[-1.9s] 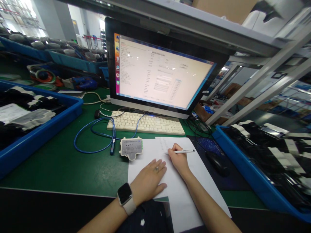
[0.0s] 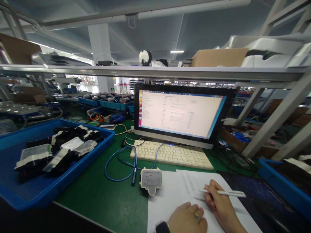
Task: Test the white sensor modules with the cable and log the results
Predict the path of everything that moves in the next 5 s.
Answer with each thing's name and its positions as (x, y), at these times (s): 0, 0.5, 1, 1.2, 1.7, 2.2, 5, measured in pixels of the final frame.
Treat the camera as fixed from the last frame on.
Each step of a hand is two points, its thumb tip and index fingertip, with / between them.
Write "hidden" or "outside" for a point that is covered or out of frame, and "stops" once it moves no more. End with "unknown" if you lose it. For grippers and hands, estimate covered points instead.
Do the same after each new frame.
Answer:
white pen: (224, 193) (224, 190) (218, 193) stops
left hand: (205, 229)/(201, 220) outside/(204, 220) outside/(205, 222) outside/(205, 221) outside/(204, 223) outside/(204, 224) (175, 192)/(173, 191)
right hand: (204, 183)/(213, 195) (204, 182)/(213, 192) (201, 189)/(206, 197) (201, 189)/(207, 196) (202, 191)/(207, 198) (202, 190)/(208, 198) (202, 193)/(205, 185)

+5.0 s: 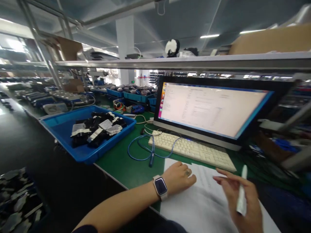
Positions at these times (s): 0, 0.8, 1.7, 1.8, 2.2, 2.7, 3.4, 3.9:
white pen: (242, 190) outside outside outside outside outside outside outside
left hand: (191, 180)/(190, 179) outside/(216, 229) unknown
right hand: (223, 186)/(226, 180) outside outside outside outside outside outside outside

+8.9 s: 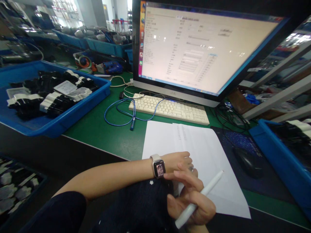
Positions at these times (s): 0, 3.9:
white pen: (200, 198) (206, 187)
left hand: (190, 177)/(191, 175) (189, 174)/(184, 174)
right hand: (173, 191)/(184, 205) (182, 180)/(195, 184)

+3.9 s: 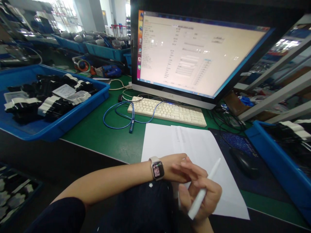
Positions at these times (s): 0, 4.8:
white pen: (205, 188) (184, 144)
left hand: (188, 175)/(183, 176) (134, 146)/(135, 134)

